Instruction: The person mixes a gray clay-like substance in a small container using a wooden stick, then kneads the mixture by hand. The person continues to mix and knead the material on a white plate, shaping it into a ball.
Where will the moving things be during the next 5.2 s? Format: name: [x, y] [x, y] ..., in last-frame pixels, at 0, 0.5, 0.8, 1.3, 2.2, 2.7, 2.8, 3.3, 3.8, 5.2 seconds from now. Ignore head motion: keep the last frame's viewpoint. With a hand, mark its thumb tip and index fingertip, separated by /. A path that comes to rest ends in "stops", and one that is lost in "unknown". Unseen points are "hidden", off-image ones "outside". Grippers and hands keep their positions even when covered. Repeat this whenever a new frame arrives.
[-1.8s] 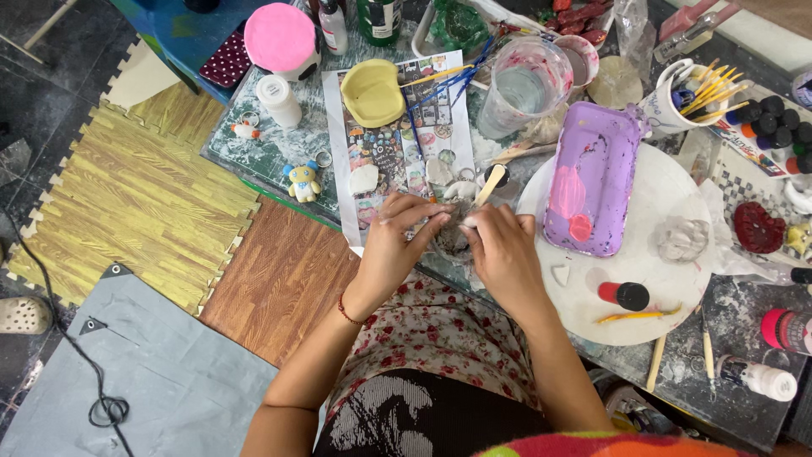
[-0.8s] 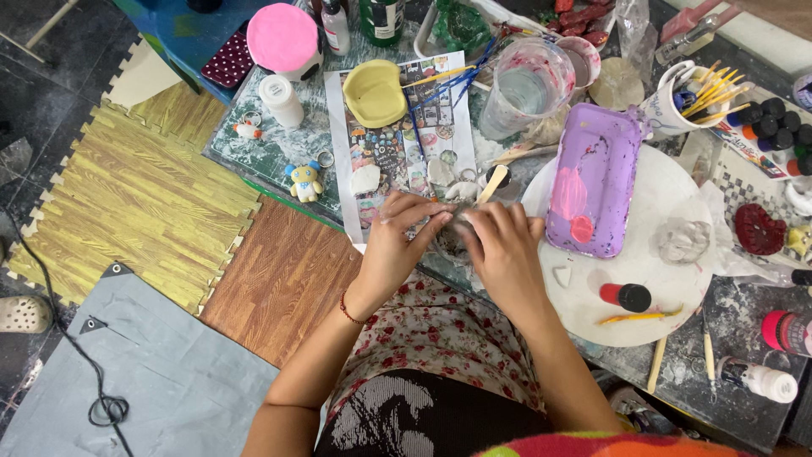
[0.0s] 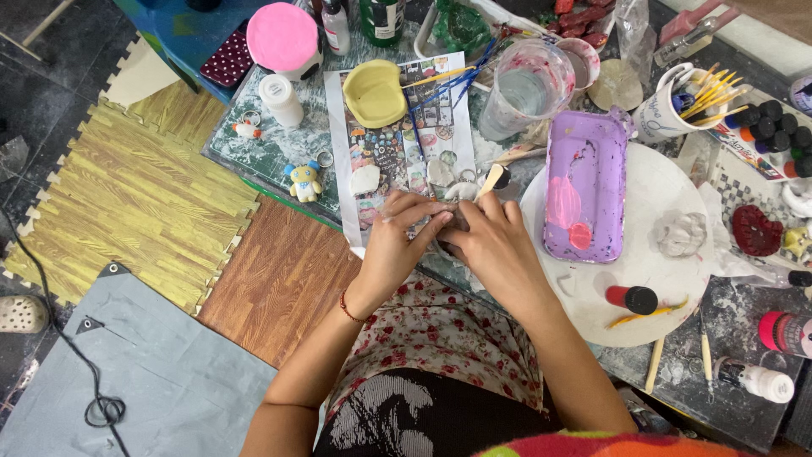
right hand: [457, 247]/[447, 237] [469, 243]/[473, 223] [464, 242]/[470, 228] [460, 236]/[471, 230] [459, 230]/[469, 219] [464, 228]/[467, 214] [461, 232]/[467, 215] [459, 235]/[464, 225] [458, 233]/[465, 223] [446, 232]/[466, 216]

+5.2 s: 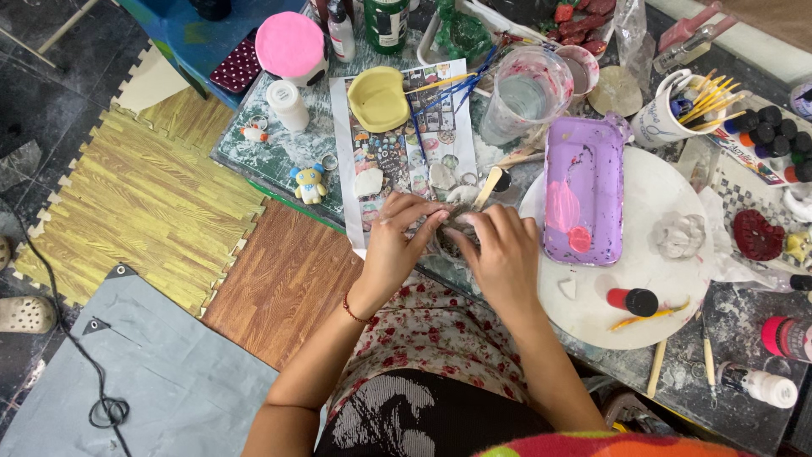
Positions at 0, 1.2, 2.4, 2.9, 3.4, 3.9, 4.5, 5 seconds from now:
left hand: [443, 220]/[443, 206] [447, 221]/[450, 208] [450, 222]/[454, 205] [449, 223]/[449, 208] [458, 229]/[450, 226] stops
right hand: [448, 234]/[468, 219] [464, 235]/[466, 226] [470, 235]/[466, 223] [456, 235]/[473, 231] [451, 242]/[460, 220] [466, 231]/[473, 227] [468, 232]/[477, 235] [464, 225]/[480, 238]

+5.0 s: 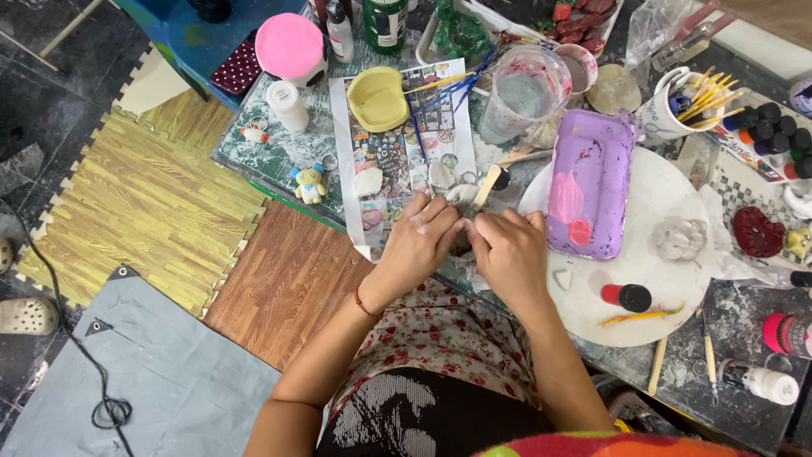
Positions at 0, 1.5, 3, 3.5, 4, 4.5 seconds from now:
small cup of gray clay mixture: [461, 241] [461, 241] [462, 232] [470, 237] [561, 312] [597, 304]
wooden stirring stick: [487, 187] [487, 187] [487, 187] [498, 202] [625, 310] [631, 286]
left hand: [461, 226]/[451, 226] [465, 229]/[454, 229] [478, 252]/[464, 218] [483, 272]/[456, 191] [543, 358]/[563, 261] [575, 344]/[587, 260]
right hand: [465, 224]/[482, 237] [473, 221]/[484, 226] [482, 208]/[493, 194] [486, 214]/[493, 201] [626, 313]/[603, 302] [709, 386]/[685, 383]

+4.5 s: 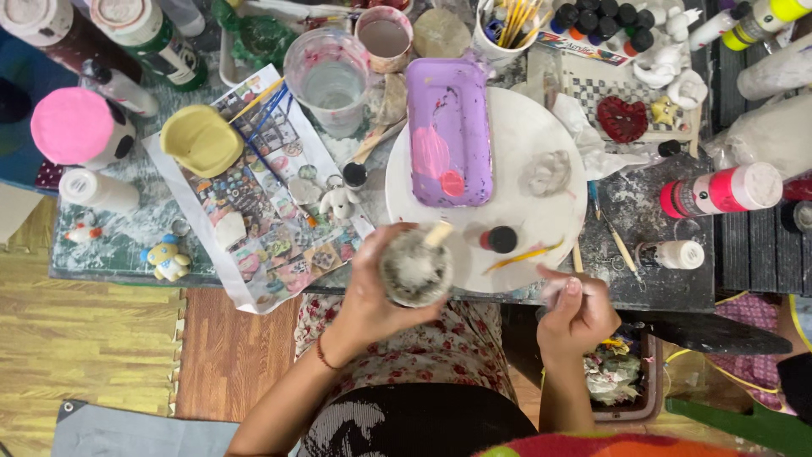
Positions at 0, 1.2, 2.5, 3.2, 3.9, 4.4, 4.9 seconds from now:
small cup of gray clay mixture: [416, 269] [448, 302] [415, 287] [441, 301] [482, 245] stops
wooden stirring stick: [436, 236] [477, 278] [435, 257] [469, 275] [513, 209] [509, 215] [527, 250]
lump of gray clay: [547, 174] [547, 174] [461, 144] [563, 171] [541, 199] [530, 194] [530, 194]
round white turntable plate: [485, 190] [470, 188] [468, 187] [468, 186] [472, 184] stops
purple plastic tray: [449, 132] [424, 121] [422, 127] [462, 121] [507, 129] [511, 120] [511, 120]
small red paint pot with black cap: [499, 239] [436, 209] [439, 214] [422, 187] [428, 140] [433, 134] [433, 134]
yellow sculpting tool: [523, 256] [431, 244] [463, 261] [406, 216] [398, 170] [402, 163] [402, 163]
left hand: [445, 301]/[389, 231] [465, 344]/[436, 259] [437, 329]/[394, 246] [461, 343]/[428, 255] [505, 283]/[463, 193] [502, 280]/[467, 194] [495, 275]/[475, 191]
right hand: [573, 274]/[560, 279] [537, 236]/[559, 195] [461, 170]/[469, 123] [553, 187]/[560, 171] [526, 220]/[555, 187] [513, 213]/[500, 221] [535, 256]/[521, 263]

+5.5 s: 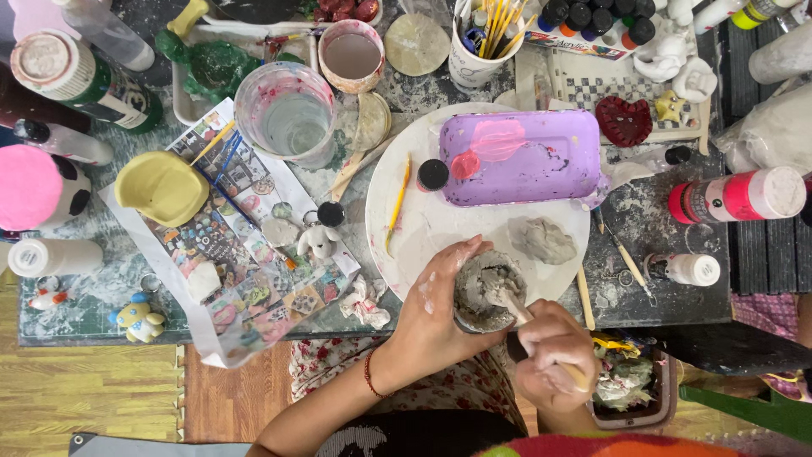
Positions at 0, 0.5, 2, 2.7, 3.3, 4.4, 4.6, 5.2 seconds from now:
small cup of gray clay mixture: [488, 292] [485, 293] [490, 294] [483, 291] [493, 293] [473, 286] stops
wooden stirring stick: [535, 330] [564, 314] [588, 316] [602, 341] [548, 321] [496, 290] [502, 295] [524, 316]
left hand: [504, 331]/[476, 240] [505, 328]/[470, 236] [502, 337]/[475, 241] [497, 331]/[478, 240] [522, 317]/[476, 238] [489, 323]/[427, 207] [492, 321]/[430, 215] [489, 324]/[431, 219]
right hand: [536, 370]/[535, 359] [639, 343]/[607, 347] [641, 324]/[615, 328] [637, 425]/[634, 370] [561, 356]/[575, 337] [557, 302]/[522, 289] [549, 318]/[525, 289] [585, 360]/[534, 318]

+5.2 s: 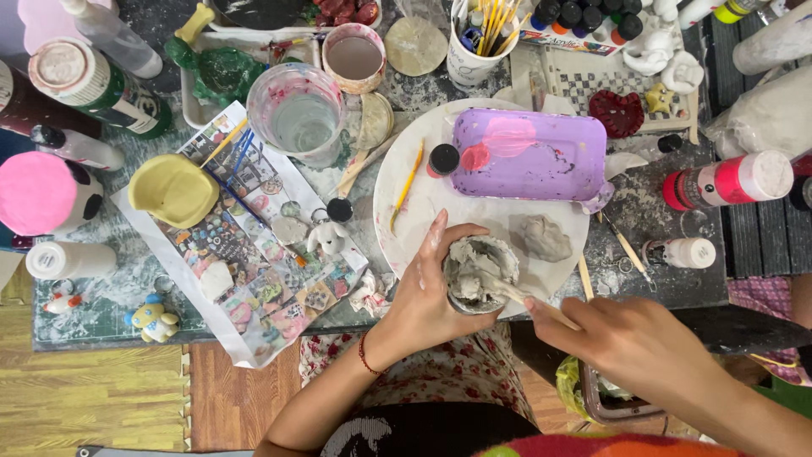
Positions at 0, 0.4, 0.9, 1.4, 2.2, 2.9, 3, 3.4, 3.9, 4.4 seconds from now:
wooden stirring stick: [530, 303] [537, 287] [519, 265] [528, 284] [558, 299] [505, 288] [509, 294] [532, 302] [520, 286] [531, 290]
left hand: [497, 311]/[440, 209] [503, 313]/[458, 212] [505, 310]/[462, 222] [503, 308]/[457, 216] [508, 306]/[458, 217] [507, 303]/[457, 212] [503, 306]/[455, 212] [499, 310]/[450, 208] [500, 301]/[459, 217] [502, 304]/[454, 217]
right hand: [592, 343]/[540, 304] [628, 335]/[555, 287] [538, 276]/[530, 272] [528, 277]/[537, 289] [576, 311]/[571, 297] [547, 333]/[510, 294] [557, 339]/[516, 302] [615, 359]/[554, 312] [550, 313]/[522, 288] [611, 351]/[558, 313]

